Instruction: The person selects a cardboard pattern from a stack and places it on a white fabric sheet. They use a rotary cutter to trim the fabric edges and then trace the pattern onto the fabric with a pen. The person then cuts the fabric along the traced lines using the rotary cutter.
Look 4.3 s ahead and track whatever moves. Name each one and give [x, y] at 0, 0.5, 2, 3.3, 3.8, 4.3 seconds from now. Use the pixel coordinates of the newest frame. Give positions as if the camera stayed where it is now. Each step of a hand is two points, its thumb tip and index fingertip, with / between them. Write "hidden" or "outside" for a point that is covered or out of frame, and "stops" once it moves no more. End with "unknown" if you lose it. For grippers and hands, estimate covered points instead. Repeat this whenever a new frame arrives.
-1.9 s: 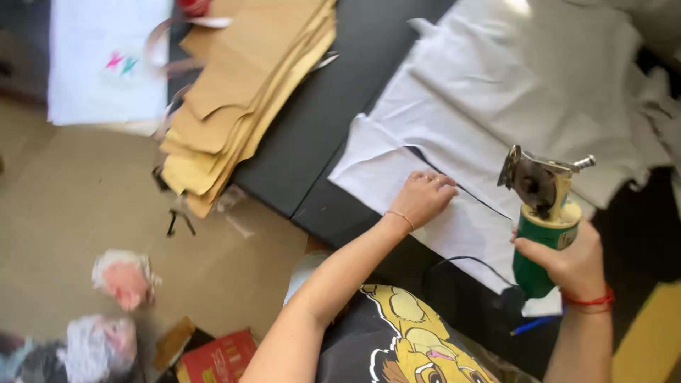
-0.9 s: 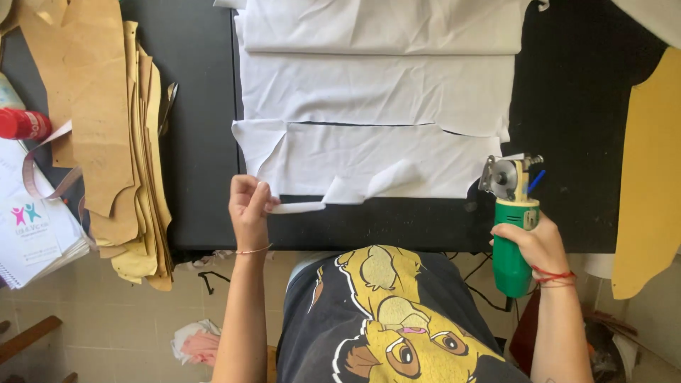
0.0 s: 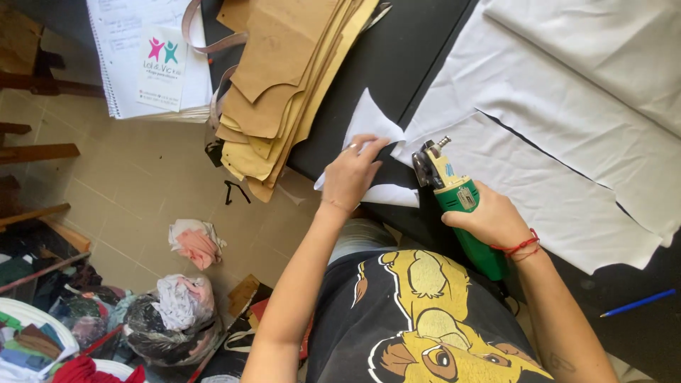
green electric rotary cutter: [460, 205] [458, 197] [598, 278] hidden hidden hidden
white fabric scrap strip: [367, 181] [344, 183] hidden hidden hidden hidden
white fabric sheet: [585, 96] [585, 82] [568, 124] stops
blue pen: [638, 303] [638, 303] [638, 303] hidden hidden [633, 264]
stack of cardboard patterns: [282, 80] [282, 80] [282, 80] [296, 38] [281, 43] [292, 48]
left hand: [376, 165]/[383, 142] [343, 169]/[339, 170] [304, 160]/[311, 156] [319, 120]/[297, 82] [290, 109]/[292, 107] [346, 147]/[340, 141]
right hand: [437, 219]/[459, 196] [437, 211]/[453, 193] [570, 279]/[608, 288] unknown

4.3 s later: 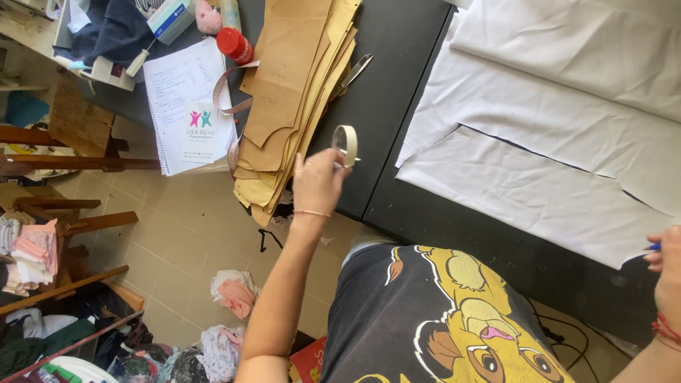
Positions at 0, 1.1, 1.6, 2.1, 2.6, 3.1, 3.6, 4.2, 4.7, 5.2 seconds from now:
blue pen: [654, 247] outside outside [649, 283] [661, 287] stops
roll of masking tape: [345, 146] [348, 162] stops
left hand: [348, 170]/[342, 165] [430, 244]/[434, 245] [424, 243]/[431, 246] [421, 242]/[425, 241] [374, 324]/[378, 323] outside outside [339, 363]/[338, 356] [397, 279]/[397, 274] [403, 212]/[399, 197]
right hand: [673, 230]/[651, 235] [656, 264]/[671, 275] [644, 269]/[665, 267] [628, 297]/[649, 305] [553, 320]/[561, 320] [440, 374]/[445, 376] outside [408, 345]/[410, 337] [448, 231]/[451, 227] [479, 168]/[485, 156]

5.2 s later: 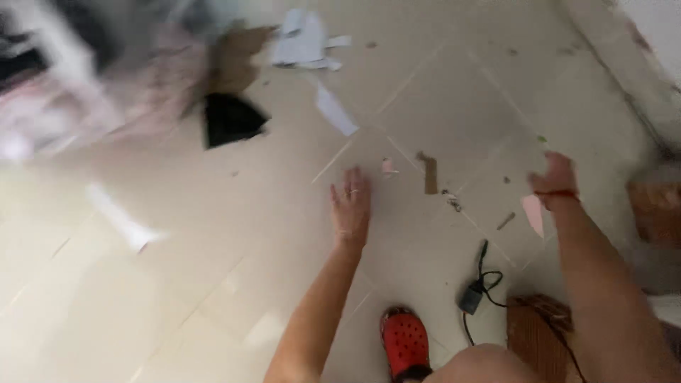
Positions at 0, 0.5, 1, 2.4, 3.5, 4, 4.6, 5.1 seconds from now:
left hand: [359, 216]/[365, 180] [389, 231]/[401, 212] [355, 259]/[368, 249] unknown
right hand: [530, 175]/[544, 155] [533, 156]/[542, 133] [529, 155]/[531, 151] unknown

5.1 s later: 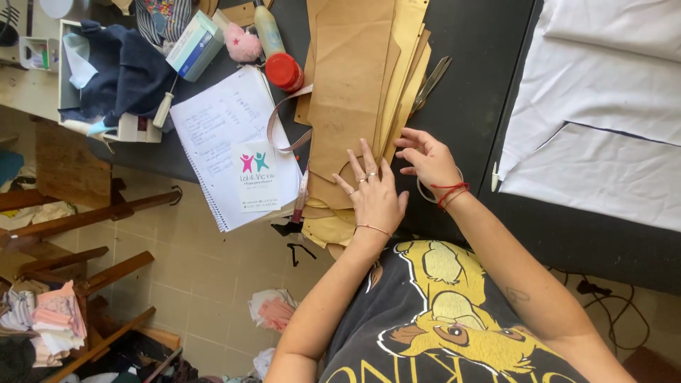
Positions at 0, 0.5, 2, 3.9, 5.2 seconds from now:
stack of cardboard patterns: [356, 101] [338, 112] [311, 113] [319, 77] [316, 103]
long yellow cardboard pattern: hidden [413, 87] [402, 119] hidden hidden
left hand: [406, 196]/[384, 160] [309, 160]/[314, 131] [306, 145]/[300, 123] [332, 139]/[324, 124] [292, 143]/[296, 115]
right hand: [406, 153]/[403, 131] [399, 148]/[402, 131] [430, 114]/[432, 81] outside [336, 151]/[339, 105]

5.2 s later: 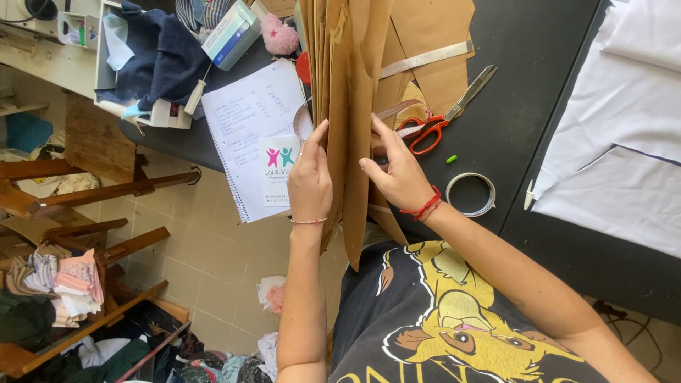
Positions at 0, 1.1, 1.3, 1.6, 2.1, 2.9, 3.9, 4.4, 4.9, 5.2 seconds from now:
stack of cardboard patterns: [346, 106] [348, 115] [350, 119] [352, 121] [359, 125] [358, 129] [359, 170] [362, 124] stops
left hand: [319, 148]/[326, 120] [327, 150]/[326, 134] [323, 151]/[325, 132] [334, 157]/[337, 135] [324, 159]/[319, 127] [337, 166]/[324, 120] [324, 167]/[326, 128] [322, 157]/[321, 123] [334, 157]/[335, 143] [349, 160]/[336, 142]
right hand: [363, 160]/[371, 112] [365, 150]/[383, 105] [369, 147]/[388, 105] [367, 151]/[389, 109] [386, 153]/[408, 103] [391, 154]/[412, 101] [391, 129]/[396, 110] [392, 155]/[390, 124] [373, 168]/[374, 127] [349, 182]/[334, 163]

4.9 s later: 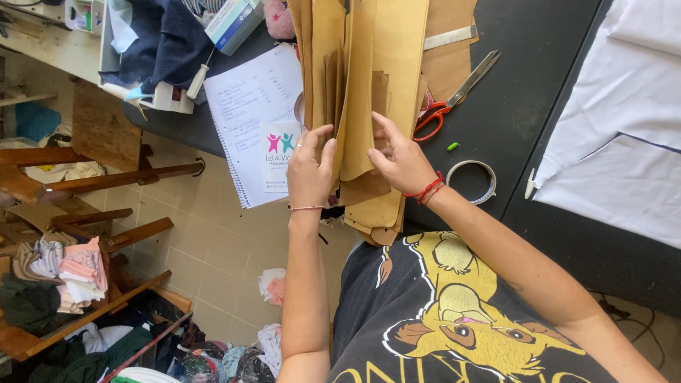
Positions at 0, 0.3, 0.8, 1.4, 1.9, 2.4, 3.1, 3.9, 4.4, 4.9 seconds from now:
stack of cardboard patterns: [362, 106] [357, 106] [353, 107] [357, 101] [391, 85] [417, 61] [408, 82] [387, 108] [374, 96] [370, 98]
short yellow cardboard pattern: hidden hidden hidden hidden [476, 91] outside hidden hidden hidden hidden
left hand: [334, 140]/[334, 127] [348, 143]/[336, 126] [320, 141]/[322, 114] [318, 132]/[303, 97] [389, 155]/[376, 117] [407, 155]/[402, 120] [391, 155]/[397, 119] [365, 147]/[370, 99] [377, 154]/[347, 118] [344, 142]/[351, 122]
right hand: [372, 153]/[374, 112] [347, 166]/[333, 147] [359, 134]/[356, 110] [331, 171]/[351, 119] [527, 145]/[529, 122] outside outside [415, 152]/[414, 125] [381, 140]/[374, 123] [378, 145]/[377, 130]

